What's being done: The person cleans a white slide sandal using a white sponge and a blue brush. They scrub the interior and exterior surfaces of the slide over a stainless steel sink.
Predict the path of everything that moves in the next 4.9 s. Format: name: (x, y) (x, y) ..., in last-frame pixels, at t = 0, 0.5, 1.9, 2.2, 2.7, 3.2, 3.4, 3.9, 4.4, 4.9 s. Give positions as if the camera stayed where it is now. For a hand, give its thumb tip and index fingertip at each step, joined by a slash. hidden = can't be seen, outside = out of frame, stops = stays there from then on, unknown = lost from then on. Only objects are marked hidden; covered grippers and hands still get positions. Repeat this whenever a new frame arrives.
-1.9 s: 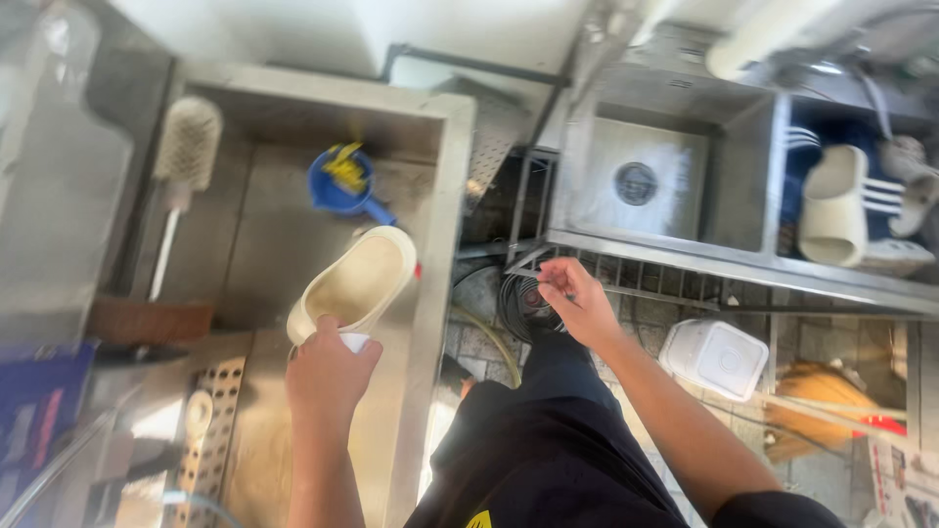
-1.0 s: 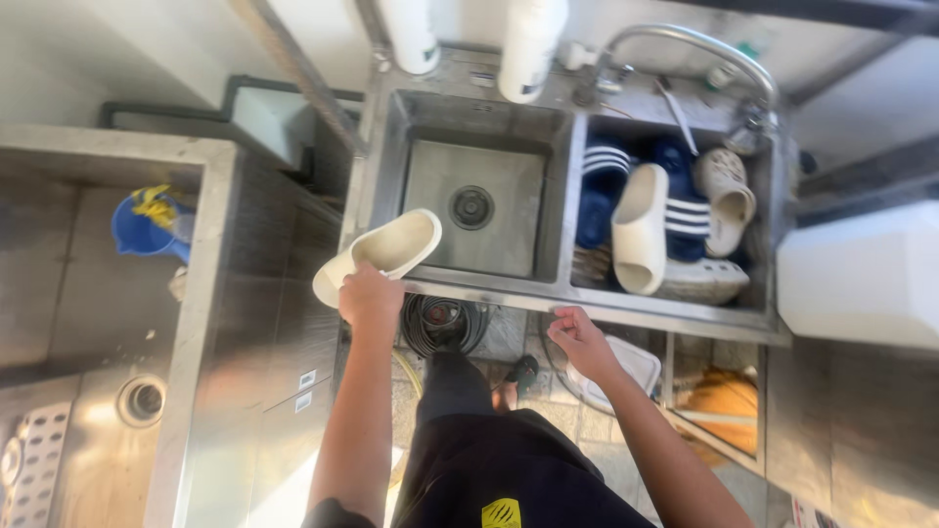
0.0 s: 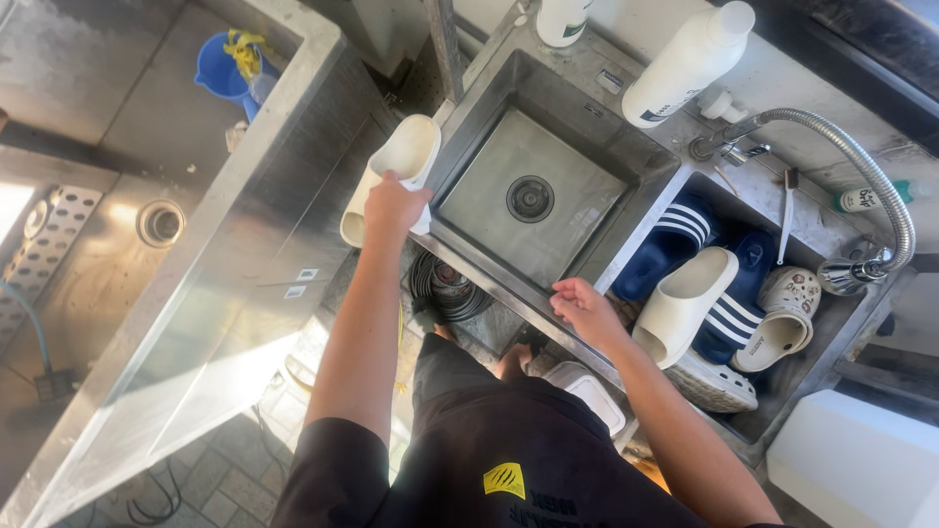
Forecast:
white slide sandal: (390, 176) (397, 172) (420, 177) (413, 184) (422, 200) (463, 233) (468, 234) (463, 235) (377, 232) (345, 271)
white sponge: (421, 220) (416, 211) (618, 319) (620, 308) (626, 288) (632, 265) (633, 257) (644, 251) (496, 226) (527, 235)
left hand: (428, 193)/(396, 177) (420, 188)/(396, 176) (441, 228)/(413, 174) (423, 236)/(408, 186) (427, 240)/(418, 208) (458, 273)/(456, 236) (461, 274)/(437, 214) (456, 277)/(438, 215) (401, 279)/(338, 242) (357, 318)/(296, 278)
right hand: (557, 302)/(555, 290) (577, 291)/(575, 278) (624, 316)/(629, 306) (611, 303)/(613, 295) (604, 313)/(613, 313) (619, 279)/(641, 250) (618, 270)/(645, 240) (636, 263)/(650, 236) (495, 243)/(501, 213) (446, 208)/(455, 169)

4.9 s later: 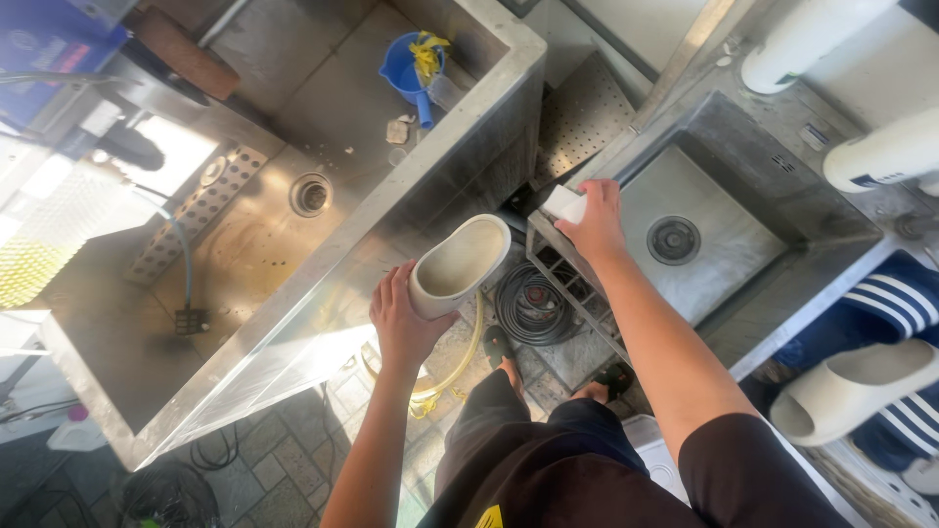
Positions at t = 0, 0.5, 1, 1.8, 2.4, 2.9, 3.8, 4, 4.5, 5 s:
white slide sandal: (456, 267) (611, 301) (632, 304) (626, 294) (626, 298) (623, 300) (615, 306) (606, 300) (622, 302) (642, 299)
white sponge: (647, 276) (682, 295) (649, 303) (629, 296) (676, 276) (671, 282) (677, 285) (675, 279) (667, 293) (612, 314)
white sponge: (565, 204) (540, 203) stops
left hand: (455, 316)/(411, 263) (602, 322)/(574, 263) (604, 346)/(618, 282) (600, 334)/(603, 272) (597, 342)/(605, 280) (601, 341)/(607, 280) (592, 347)/(576, 270) (585, 340)/(569, 283) (590, 340)/(588, 279) (597, 331)/(603, 274)
right hand: (560, 226)/(581, 189) (662, 290)/(684, 285) (632, 320)/(644, 308) (618, 319)/(624, 303) (655, 292)/(664, 280) (651, 299)/(661, 284) (665, 298)/(672, 288) (663, 295)/(672, 280) (656, 311)/(662, 298) (628, 333)/(623, 315)

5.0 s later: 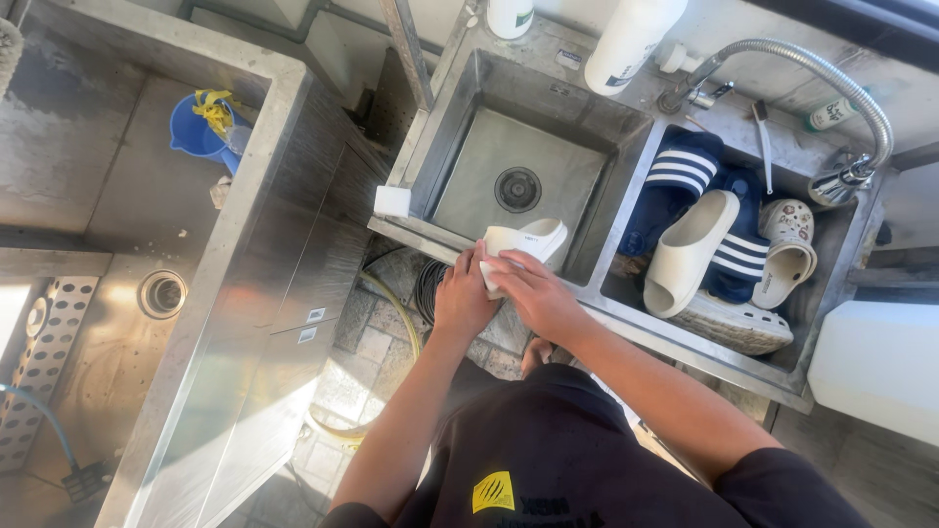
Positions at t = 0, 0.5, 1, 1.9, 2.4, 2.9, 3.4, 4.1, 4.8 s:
white sponge: (491, 273) (524, 239) (516, 245) (526, 244) (506, 273) (529, 243) (534, 244) (535, 255) (534, 231)
left hand: (496, 293)/(478, 240) (489, 294)/(482, 242) (491, 285)/(487, 264) (510, 296)/(505, 280) (510, 301)/(506, 286) (505, 291)/(498, 273) (509, 277)/(502, 257) (518, 274)/(494, 255) (521, 273)/(494, 263)
right hand: (513, 283)/(499, 270) (535, 260)/(517, 245) (510, 260)/(510, 239) (523, 257)/(524, 248) (512, 285)/(513, 275) (528, 263)/(528, 249) (532, 249)/(536, 239) (536, 263)/(539, 256) (537, 237)/(537, 230)

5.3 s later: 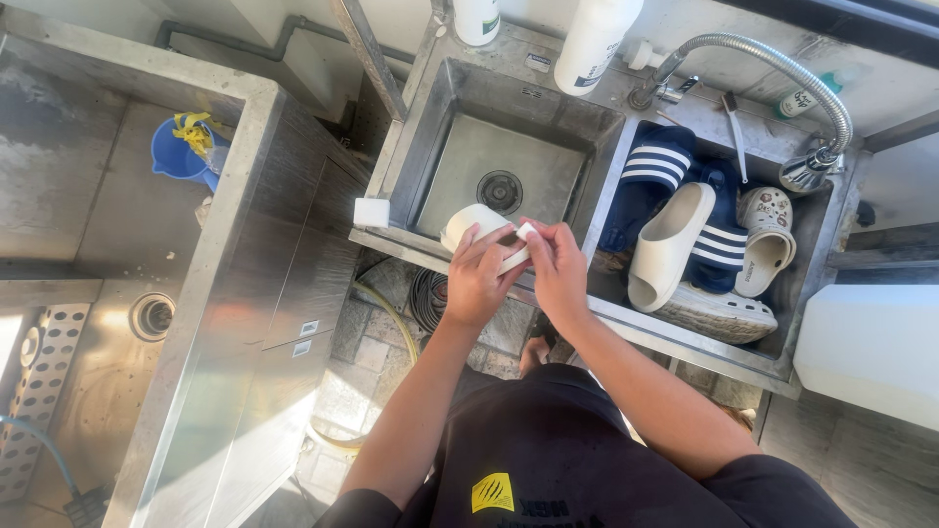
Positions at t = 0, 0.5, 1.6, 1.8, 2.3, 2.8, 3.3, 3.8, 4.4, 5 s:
white slide sandal: (480, 236) (474, 235) (455, 272) (457, 273) (474, 259) (472, 232) (471, 234) (467, 232) (471, 233) (473, 226)
white sponge: (527, 232) (532, 271) (519, 230) (520, 233) (518, 230) (457, 257) (458, 265) (467, 229) (478, 213) (452, 239)
left hand: (527, 262)/(512, 252) (534, 261)/(530, 232) (493, 257)/(477, 204) (495, 262)/(480, 215) (468, 290)/(442, 272) (458, 278)/(438, 267) (460, 279)/(441, 271) (461, 277)/(441, 265) (460, 278)/(444, 260) (456, 270)/(445, 256)
right hand: (529, 239)/(529, 238) (541, 260)/(537, 258) (510, 245)/(516, 228) (506, 251)/(509, 231) (512, 241)/(515, 228) (456, 275)/(450, 262) (460, 286)/(452, 271) (462, 250)/(458, 239) (472, 233)/(471, 224) (458, 256)/(455, 246)

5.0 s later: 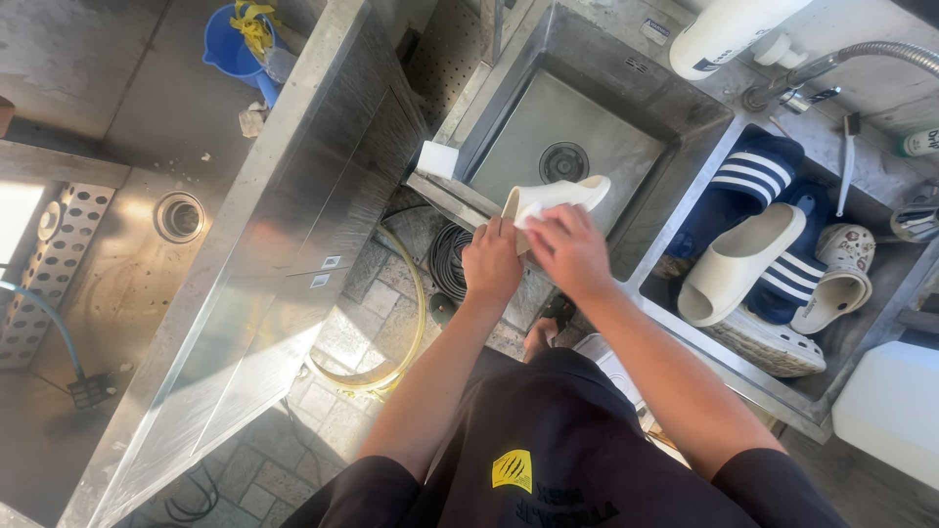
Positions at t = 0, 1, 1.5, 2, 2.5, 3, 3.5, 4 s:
white slide sandal: (549, 205) (545, 198) (553, 205) (546, 205) (545, 211) (558, 217) (552, 214) (475, 256)
white sponge: (530, 216) (531, 227) (523, 238) (552, 216) (564, 214) (582, 228) (602, 224) (566, 243)
left hand: (517, 248)/(511, 230) (524, 242)/(507, 230) (526, 254)/(509, 238) (526, 259)/(511, 239) (533, 264)/(527, 234) (546, 267)/(549, 237) (566, 264)/(576, 233) (555, 248)/(554, 236)
right hand: (531, 236)/(531, 224) (535, 245)/(536, 232) (528, 256)/(529, 247) (546, 232)/(551, 222) (567, 221)/(568, 212) (586, 236)/(587, 225) (600, 228)/(601, 216) (566, 262)/(570, 249)

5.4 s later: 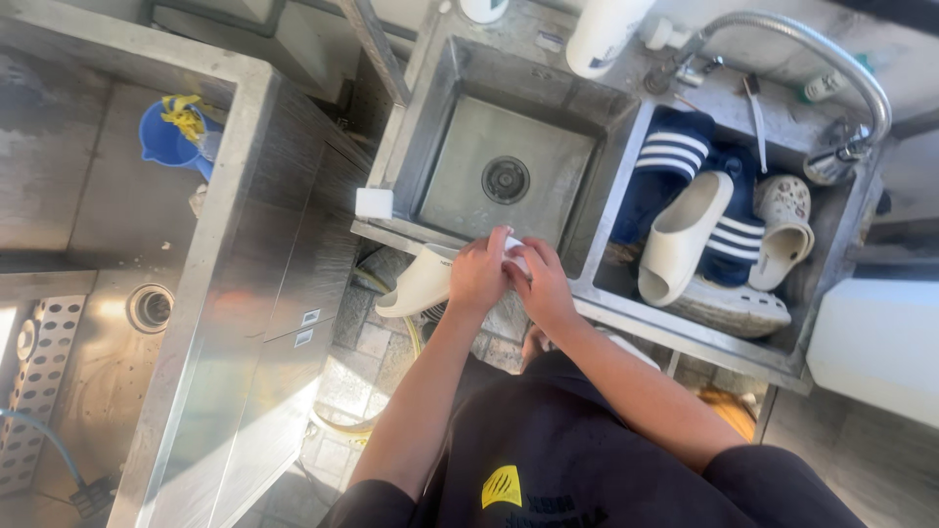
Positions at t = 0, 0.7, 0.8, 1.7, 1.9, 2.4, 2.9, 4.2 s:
white slide sandal: (431, 279) (453, 270) (452, 270) (456, 274) (453, 274) (457, 272) (458, 270) (474, 233)
white sponge: (515, 252) (513, 232) (514, 229) (483, 249) (508, 226) (488, 243) (505, 235) (497, 194)
left hand: (507, 263)/(507, 234) (478, 273)/(471, 248) (478, 275)/(477, 238) (481, 270)/(475, 260) (480, 272)/(480, 246) (482, 266)/(478, 245) (477, 277)/(472, 246) (462, 268)/(466, 215)
right hand: (508, 265)/(514, 252) (505, 245)/(508, 235) (506, 240)/(511, 233) (484, 264)/(484, 256) (503, 239)/(503, 230) (490, 258)/(489, 249) (499, 257)/(498, 245) (495, 209)/(496, 201)

